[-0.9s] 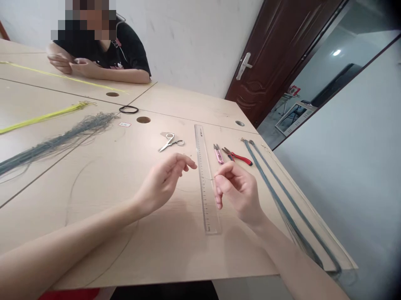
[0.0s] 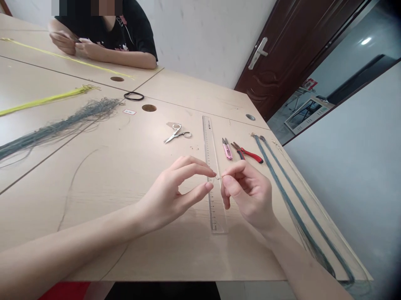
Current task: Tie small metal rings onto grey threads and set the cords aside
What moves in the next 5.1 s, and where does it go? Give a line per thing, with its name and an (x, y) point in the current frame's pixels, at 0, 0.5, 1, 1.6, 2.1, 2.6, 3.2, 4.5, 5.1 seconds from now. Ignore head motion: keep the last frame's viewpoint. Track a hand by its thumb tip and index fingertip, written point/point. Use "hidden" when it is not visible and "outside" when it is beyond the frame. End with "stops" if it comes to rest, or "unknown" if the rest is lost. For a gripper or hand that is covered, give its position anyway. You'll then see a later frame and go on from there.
thin grey thread: (216, 178) (213, 180) (212, 180) (214, 184) (213, 186) (214, 188) (214, 192) (217, 201) (217, 201)
small metal ring: (221, 178) (216, 179) (215, 178) (216, 184) (216, 187) (216, 188) (217, 191) (219, 200) (219, 201)
left hand: (208, 183)/(213, 180) (208, 181)/(209, 184) (210, 180)/(208, 189) (207, 183)/(209, 190) (208, 185)/(209, 193) (210, 188)/(211, 197) (208, 194)/(212, 199) (210, 201)/(214, 207) (210, 202)/(214, 210)
right hand: (224, 177)/(226, 183) (219, 180)/(221, 184) (217, 182)/(218, 182) (218, 184)/(219, 190) (218, 188)/(219, 191) (217, 191)/(218, 192) (219, 186)/(222, 201) (218, 203)/(222, 207) (218, 203)/(223, 209)

